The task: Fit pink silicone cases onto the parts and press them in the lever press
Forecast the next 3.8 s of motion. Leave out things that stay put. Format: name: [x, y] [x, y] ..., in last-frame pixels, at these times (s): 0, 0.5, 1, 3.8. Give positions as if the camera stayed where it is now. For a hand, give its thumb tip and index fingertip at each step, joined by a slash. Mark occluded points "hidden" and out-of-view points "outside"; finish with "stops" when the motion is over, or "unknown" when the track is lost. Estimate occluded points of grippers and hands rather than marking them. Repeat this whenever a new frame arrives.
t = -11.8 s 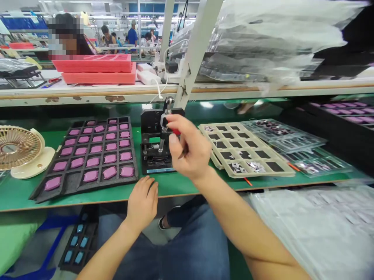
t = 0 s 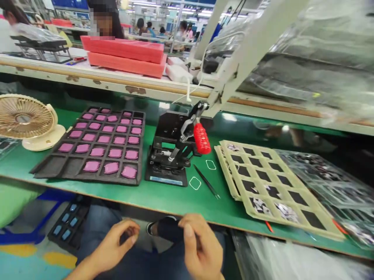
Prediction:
black compartment tray of pink cases: [102, 145] [102, 145] [102, 145] [75, 183]
press lever with red handle: [202, 138] [203, 139] [222, 64] [222, 64]
left hand: [137, 237]/[140, 234] [166, 193]/[169, 179] [165, 166]/[170, 160] [19, 183]/[38, 178]
right hand: [188, 225]/[184, 225] [194, 131]/[197, 118] [209, 173]/[204, 168] [130, 189]/[132, 198]

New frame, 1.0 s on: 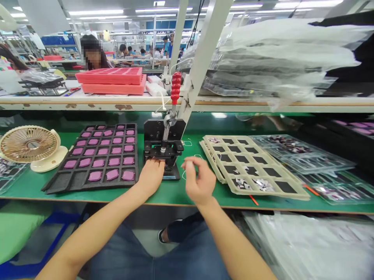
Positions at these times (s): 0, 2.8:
black compartment tray of pink cases: [101, 156] [85, 189]
left hand: [160, 167]/[164, 161] [38, 199]/[52, 195]
right hand: [189, 161]/[185, 159] [132, 189]/[135, 199]

